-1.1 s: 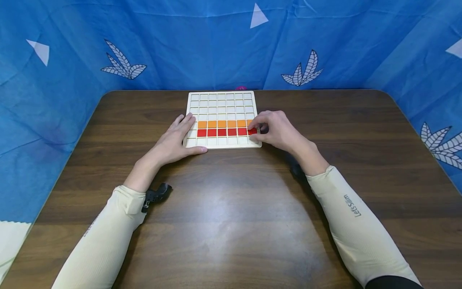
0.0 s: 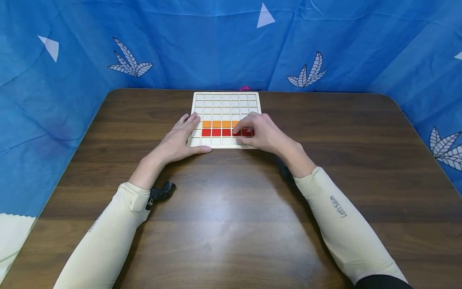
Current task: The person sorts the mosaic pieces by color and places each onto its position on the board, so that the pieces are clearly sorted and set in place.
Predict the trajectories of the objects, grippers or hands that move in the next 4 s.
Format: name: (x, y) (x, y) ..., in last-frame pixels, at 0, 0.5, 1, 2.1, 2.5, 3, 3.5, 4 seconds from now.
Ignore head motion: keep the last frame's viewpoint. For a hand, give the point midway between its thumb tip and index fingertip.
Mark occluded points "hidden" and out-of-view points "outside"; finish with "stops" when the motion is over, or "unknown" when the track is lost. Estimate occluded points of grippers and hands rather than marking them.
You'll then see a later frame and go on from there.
right hand: (234, 137) (222, 139) (210, 141) (214, 131) (224, 119) (234, 122) (241, 123) (254, 118)

